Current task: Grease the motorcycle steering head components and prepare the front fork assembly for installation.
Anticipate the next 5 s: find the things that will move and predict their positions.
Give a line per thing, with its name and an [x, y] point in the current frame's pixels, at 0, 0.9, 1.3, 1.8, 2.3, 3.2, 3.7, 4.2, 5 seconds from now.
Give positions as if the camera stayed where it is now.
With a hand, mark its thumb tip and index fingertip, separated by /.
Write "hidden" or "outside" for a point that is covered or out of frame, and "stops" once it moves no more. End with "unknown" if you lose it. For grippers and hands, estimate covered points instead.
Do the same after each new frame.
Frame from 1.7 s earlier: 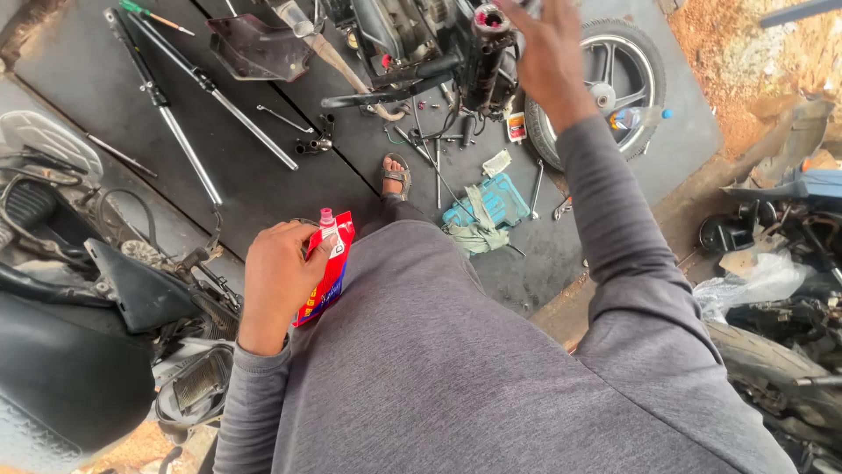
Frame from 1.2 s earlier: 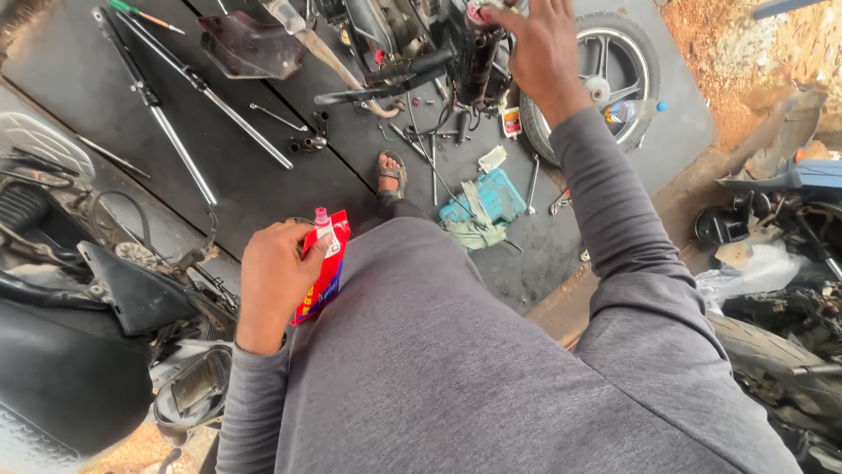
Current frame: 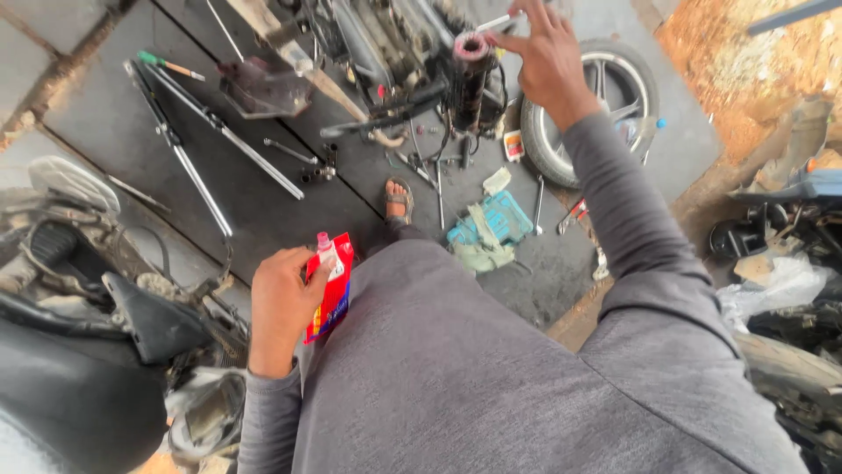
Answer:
red grease pouch: [331, 287] [320, 289] [283, 296] [255, 340] [246, 315] [423, 204] [409, 207] [410, 212] [432, 196]
silver ball bearing ring: hidden hidden outside [23, 238] [98, 215] [434, 177] [420, 193] [420, 198] [457, 182]
left hand: [332, 261]/[316, 261] [318, 268]/[300, 274] [277, 290]/[266, 297] [254, 337]/[243, 338] [243, 311]/[229, 306] [418, 202]/[414, 202] [406, 208]/[410, 205] [406, 210]/[422, 190] [430, 199]/[442, 171]
right hand: [528, 64]/[487, 42] [470, 82]/[443, 53] [296, 172]/[277, 132] [42, 202]/[45, 180] [156, 194]/[142, 163] [434, 183]/[437, 168] [424, 190]/[436, 181] [415, 205]/[434, 189] [446, 170]/[462, 164]

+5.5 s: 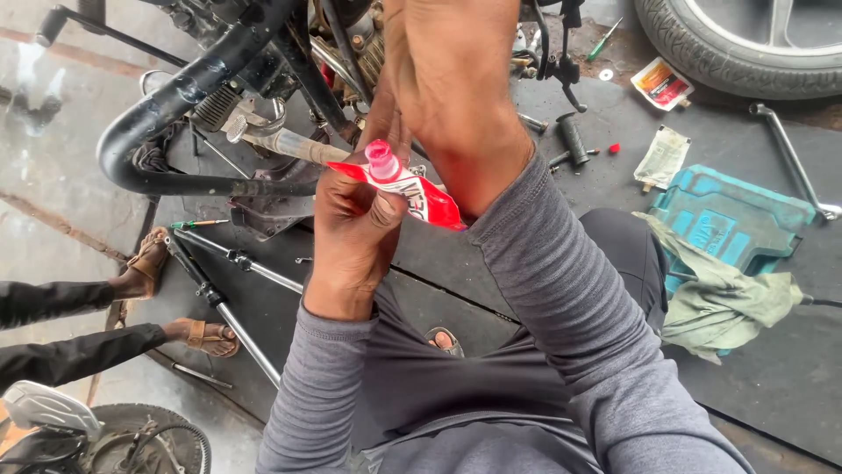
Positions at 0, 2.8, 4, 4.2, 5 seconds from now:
red grease pouch: [405, 192] [423, 213] [418, 209] [420, 211] [474, 197]
left hand: [397, 203]/[405, 138] [411, 229]/[412, 208] [409, 221]/[411, 186] [410, 221]/[414, 188] [465, 202]/[467, 185]
right hand: [419, 1]/outside [366, 40]/[352, 38] [377, 26]/[400, 42] [375, 31]/[362, 29] [481, 205]/[537, 90]

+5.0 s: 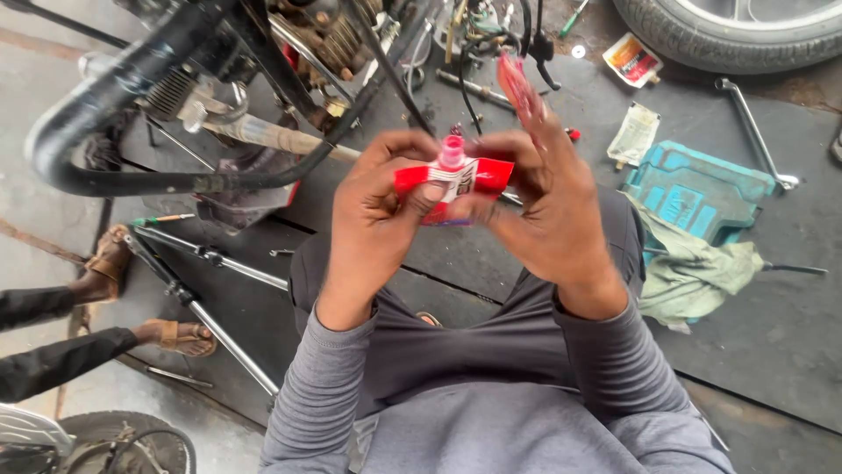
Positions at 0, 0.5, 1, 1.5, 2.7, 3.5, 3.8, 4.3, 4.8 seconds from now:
red grease pouch: [451, 184] [464, 239] [446, 217] [436, 230] [396, 262] [77, 120] [137, 106] [120, 105] [127, 104]
left hand: [443, 189]/[443, 171] [448, 214]/[453, 194] [451, 237]/[442, 211] [435, 233]/[424, 202] [422, 231]/[393, 229] [57, 115]/[6, 79] [32, 66]/[24, 68] [52, 19]/[46, 49] [60, 25]/[39, 27]
right hand: [459, 193]/[512, 69] [471, 208]/[500, 122] [447, 212]/[488, 115] [443, 230]/[460, 148] [450, 238]/[439, 177] [385, 57]/outside [291, 69]/[274, 23] outside outside

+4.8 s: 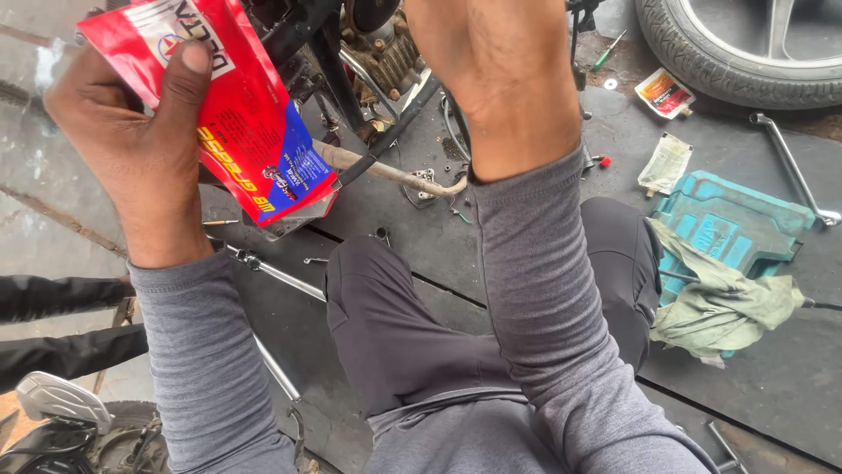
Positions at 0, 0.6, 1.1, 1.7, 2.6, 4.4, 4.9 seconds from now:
red grease pouch: [230, 108] [232, 111] [237, 111] [236, 119] [238, 119] [266, 151] [321, 232]
left hand: [196, 45]/[177, 47] [207, 51]/[187, 55] [216, 57]/[198, 54] [214, 60]/[195, 67] [220, 59]/[192, 61] [186, 103]/[183, 110] [304, 235]/[278, 225]
right hand: outside/[423, 9] [455, 12]/[448, 32] [415, 13]/[417, 26] outside/[386, 41] [490, 7]/[480, 18] [540, 101]/[560, 76] [493, 186]/[520, 145]

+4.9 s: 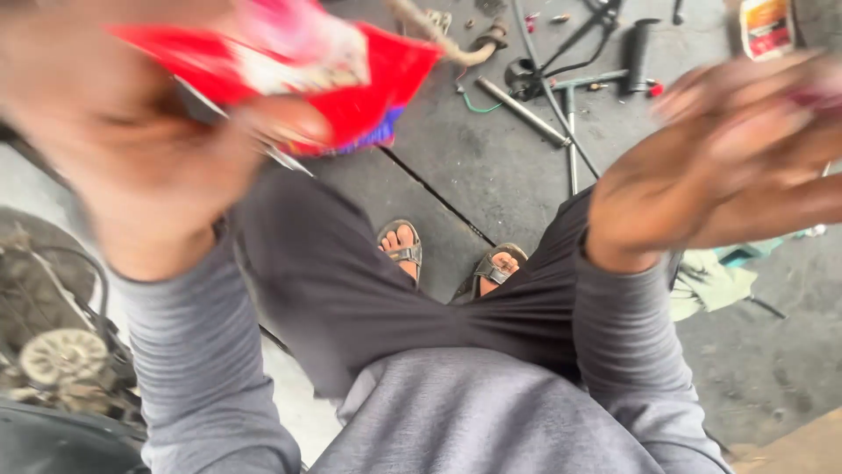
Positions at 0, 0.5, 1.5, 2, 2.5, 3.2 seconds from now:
red grease pouch: [296, 76] [298, 217] [308, 253] stops
steering stem with black fork clamp: [354, 93] [354, 93] hidden hidden hidden [363, 170]
left hand: [270, 81]/[216, 39] [289, 229]/[281, 211] unknown
right hand: [664, 120]/[809, 67] [448, 47]/[394, 67] [363, 161]/[357, 121] [373, 166]/[364, 132] [381, 171]/[376, 124] [365, 205]/[360, 177]

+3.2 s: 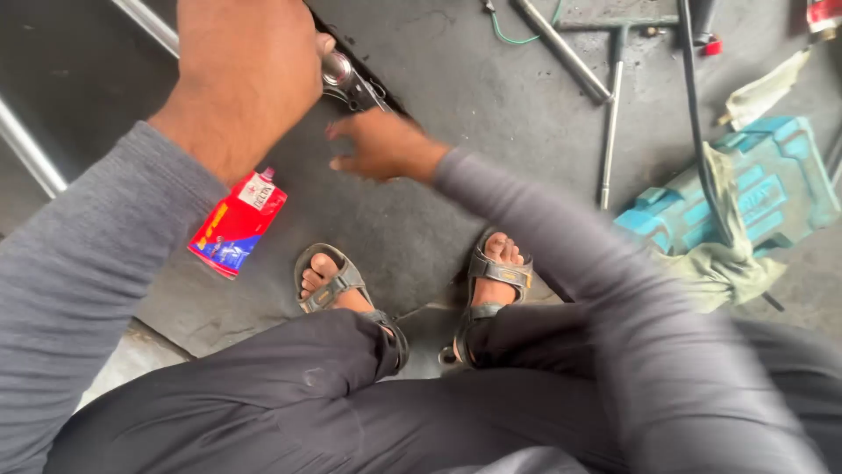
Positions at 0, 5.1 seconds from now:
steering stem with black fork clamp: [349, 79] [321, 72]
left hand: [329, 24]/[303, 18] [291, 66]/[286, 24]
right hand: [343, 141]/[336, 97] [522, 129]/[517, 68]

